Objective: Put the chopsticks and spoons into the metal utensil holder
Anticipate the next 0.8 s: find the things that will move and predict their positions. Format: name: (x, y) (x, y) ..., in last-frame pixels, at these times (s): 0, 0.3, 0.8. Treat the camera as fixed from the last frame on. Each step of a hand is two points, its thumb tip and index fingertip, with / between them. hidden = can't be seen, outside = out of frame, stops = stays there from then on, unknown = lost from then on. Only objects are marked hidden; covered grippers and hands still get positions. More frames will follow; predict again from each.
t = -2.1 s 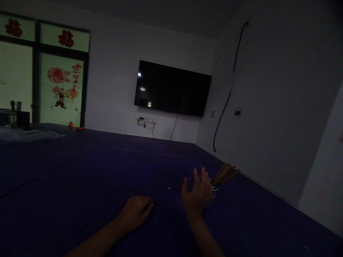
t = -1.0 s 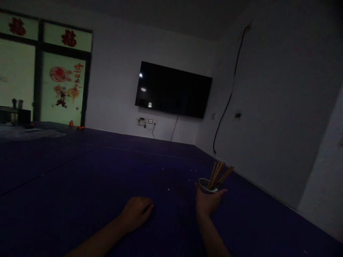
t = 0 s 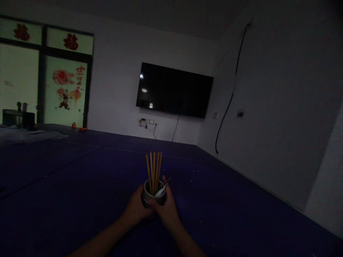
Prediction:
metal utensil holder: (154, 196) (135, 182) (126, 175)
bunch of wooden chopsticks: (154, 178) (136, 165) (125, 160)
bunch of metal and ceramic spoons: (161, 191) (142, 173) (132, 166)
left hand: (157, 205)/(153, 182) (142, 185)/(132, 171) (133, 176)/(123, 167)
right hand: (149, 202)/(162, 178) (151, 201)/(162, 178) (158, 190)/(160, 179)

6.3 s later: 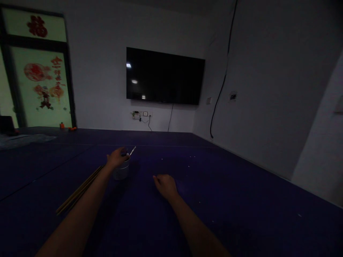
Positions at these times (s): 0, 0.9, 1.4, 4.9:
bunch of metal and ceramic spoons: hidden (126, 152) (125, 152) (95, 190)

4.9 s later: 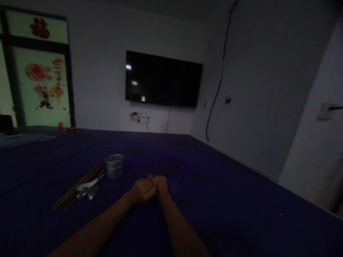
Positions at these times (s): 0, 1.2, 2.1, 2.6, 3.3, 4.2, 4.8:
left hand: (155, 187)/(155, 188) (154, 190)/(146, 192) (153, 192)/(149, 196) (154, 193)/(149, 201) (156, 191)/(153, 199) (117, 166)/(115, 169) (95, 177)/(89, 184)
right hand: (149, 178)/(149, 181) (153, 177)/(156, 180) (153, 178)/(154, 184) (155, 179)/(156, 190) (155, 181)/(158, 192) stops

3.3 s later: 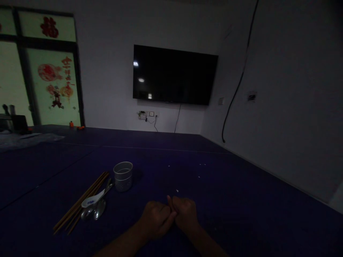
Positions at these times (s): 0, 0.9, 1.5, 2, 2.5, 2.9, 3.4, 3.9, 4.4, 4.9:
bunch of wooden chopsticks: (83, 201) (83, 201) (88, 196) (110, 203) (134, 211) (155, 218) (154, 221) (152, 223) stops
left hand: (174, 214)/(169, 221) (127, 179)/(124, 182) (102, 186)/(96, 194) unknown
right hand: (170, 198)/(174, 210) (173, 195)/(177, 209) (170, 196)/(174, 208) (170, 196)/(174, 208) (166, 201)/(166, 208) (159, 210)/(153, 206) (159, 214)/(152, 217) (158, 219)/(154, 229) (155, 227)/(145, 216) (157, 222)/(149, 226)

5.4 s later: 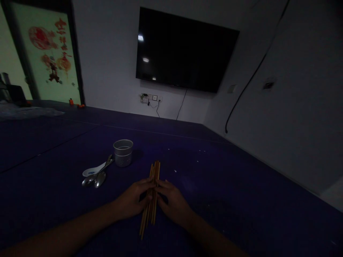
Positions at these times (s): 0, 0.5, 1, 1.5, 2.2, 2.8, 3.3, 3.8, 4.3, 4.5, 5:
left hand: (153, 197)/(162, 187) (152, 203)/(158, 182) (153, 197)/(157, 180) (153, 197)/(159, 184) (151, 194)/(159, 185) (149, 189)/(157, 179) (149, 187)/(152, 179) (150, 192)/(155, 188) (152, 195)/(158, 183) stops

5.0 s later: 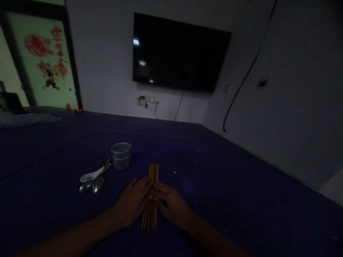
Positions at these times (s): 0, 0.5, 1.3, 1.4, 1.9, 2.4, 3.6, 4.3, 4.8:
right hand: (155, 199)/(145, 196) (156, 199)/(146, 191) (154, 199)/(145, 195) (154, 199)/(145, 195) (155, 199)/(145, 193) (154, 199)/(144, 193) (155, 200)/(147, 198) (157, 202)/(148, 185) (157, 198)/(149, 185)

